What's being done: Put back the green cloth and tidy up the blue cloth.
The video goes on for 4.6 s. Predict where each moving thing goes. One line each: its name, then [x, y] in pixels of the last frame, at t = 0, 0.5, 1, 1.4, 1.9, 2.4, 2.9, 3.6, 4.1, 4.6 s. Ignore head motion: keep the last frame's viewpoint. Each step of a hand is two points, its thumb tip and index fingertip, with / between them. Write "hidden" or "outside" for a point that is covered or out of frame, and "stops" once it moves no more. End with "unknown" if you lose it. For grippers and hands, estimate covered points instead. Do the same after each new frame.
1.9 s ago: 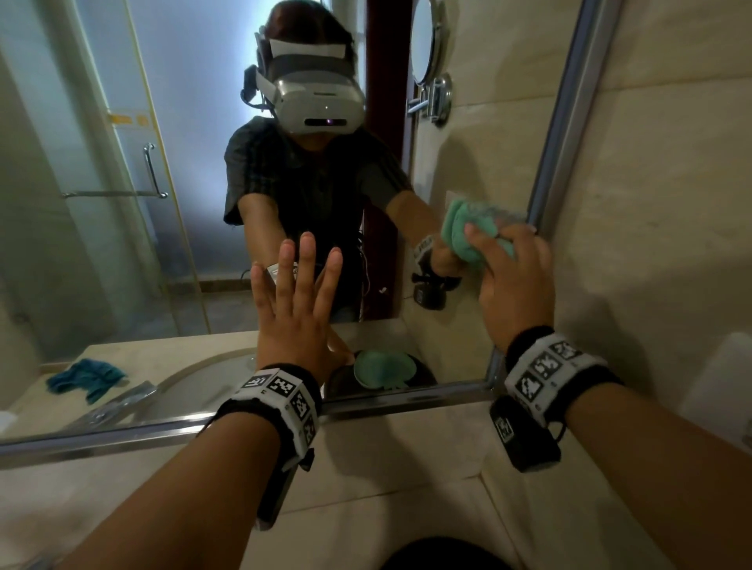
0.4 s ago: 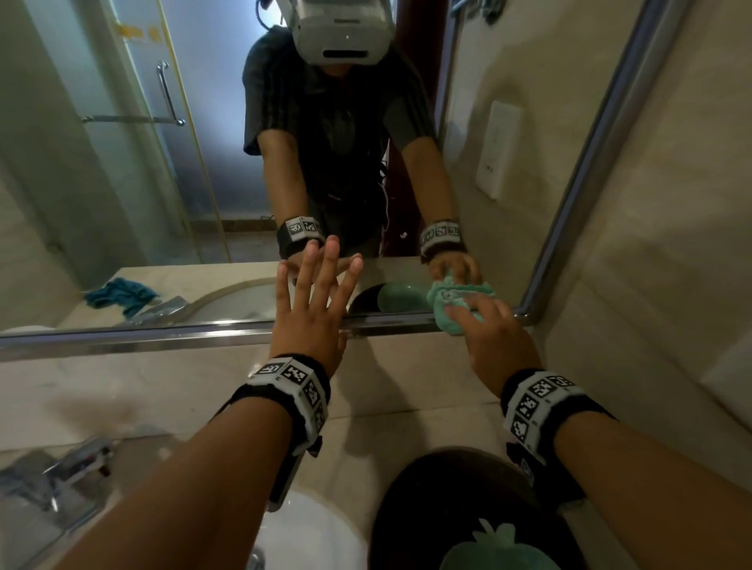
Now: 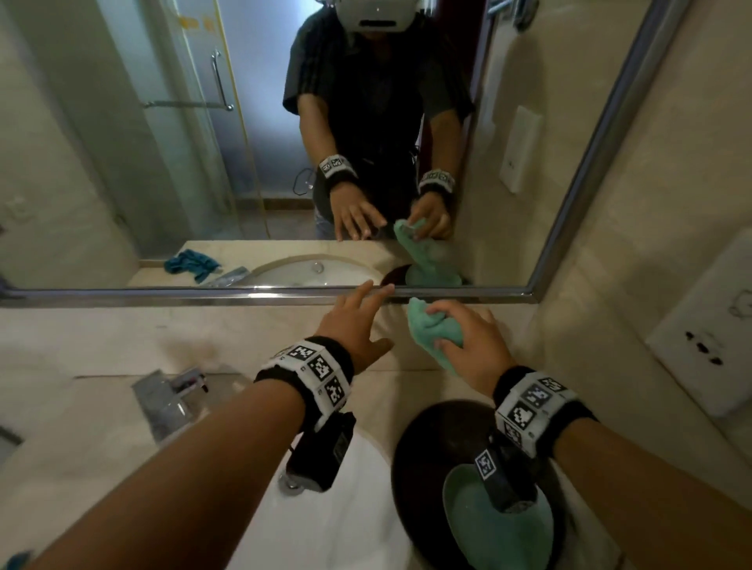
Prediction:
light green cloth: [432, 330] [301, 405] [214, 448] [231, 474] [230, 477] [255, 454] [239, 454] [232, 456] [220, 456] [216, 461]
left hand: [393, 340]/[391, 280] [289, 399]/[283, 379] [201, 428]/[208, 403] [215, 439]/[215, 429] [198, 421]/[205, 416] [217, 479]/[227, 450] [214, 444]/[224, 391] [204, 426]/[211, 397] [193, 432]/[178, 427] [180, 455]/[169, 403]
right hand: [441, 343]/[427, 315] [308, 413]/[299, 359] [225, 439]/[229, 386] [233, 468]/[239, 441] [248, 469]/[254, 451] [278, 413]/[264, 412] [273, 409]/[241, 409] [280, 386]/[295, 375] [255, 443]/[257, 425] [253, 406]/[267, 384]

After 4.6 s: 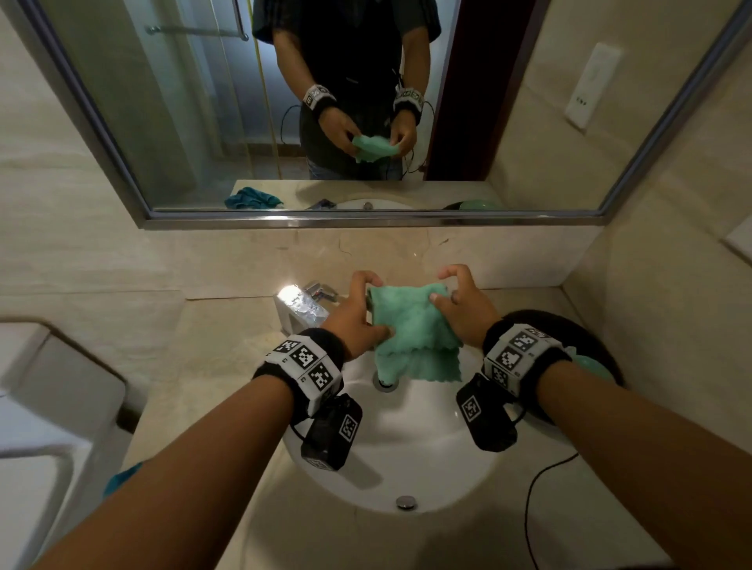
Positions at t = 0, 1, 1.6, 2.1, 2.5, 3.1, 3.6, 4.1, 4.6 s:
light green cloth: [414, 330] [499, 306] [486, 320] [461, 320] [471, 318] [539, 314] [537, 330] stops
blue cloth: [121, 479] [121, 479] [121, 479] [121, 479] [121, 479] [121, 479] [121, 479] [121, 479] [158, 472]
left hand: [389, 326]/[379, 287] [485, 290]/[460, 280] [475, 313]/[476, 272] [455, 304]/[460, 288] [448, 306]/[448, 301] [516, 314]/[507, 299] [520, 341]/[513, 316] [490, 318]/[480, 293] [256, 377]/[252, 353]
right hand: [432, 292]/[437, 277] [508, 315]/[518, 296] [500, 298]/[491, 314] [475, 314]/[474, 302] [485, 317]/[490, 318] [550, 312]/[559, 292] [551, 336]/[540, 321] [543, 305]/[539, 296] [362, 345]/[356, 334]

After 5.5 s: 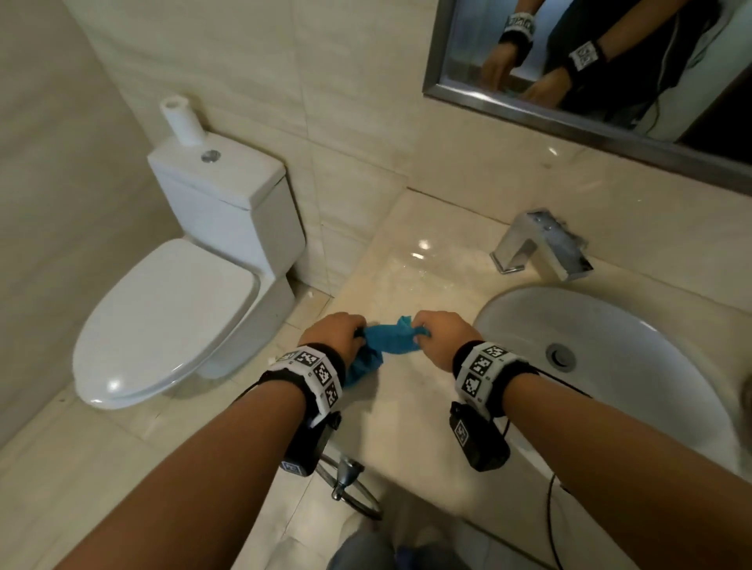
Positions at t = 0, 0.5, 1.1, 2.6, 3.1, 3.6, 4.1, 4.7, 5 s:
blue cloth: [381, 344] [529, 304] [721, 354] [668, 318] [661, 340] [649, 344] [693, 340] [702, 345] [708, 327]
left hand: [363, 336]/[361, 333] [534, 286]/[527, 280] outside [688, 272]/[689, 270] outside outside outside outside outside
right hand: [420, 334]/[412, 334] [624, 291]/[647, 299] outside outside outside outside outside outside outside

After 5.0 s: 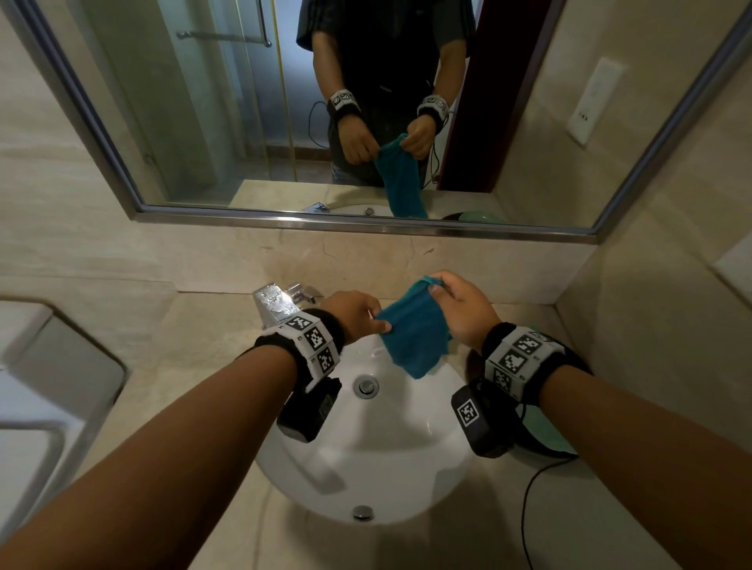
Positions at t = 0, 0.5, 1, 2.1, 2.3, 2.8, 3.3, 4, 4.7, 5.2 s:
blue cloth: [416, 329] [397, 333] [398, 340] [394, 338] [399, 334] [406, 340] [444, 377] [485, 393] [493, 391] [494, 390]
left hand: [391, 322]/[378, 324] [370, 296]/[358, 290] [383, 291]/[377, 298] [380, 313]/[377, 291] [376, 326]/[379, 295] [381, 303]/[370, 295] [419, 369]/[423, 344] [462, 391]/[473, 367] [473, 394]/[474, 369] [478, 390]/[471, 366]
right hand: [431, 282]/[420, 291] [427, 294]/[423, 303] [415, 283]/[410, 310] [416, 317]/[427, 279] [423, 322]/[410, 303] [433, 304]/[434, 323] [459, 371]/[461, 353] [504, 398]/[493, 383] [510, 389]/[505, 376] [510, 395]/[505, 380]

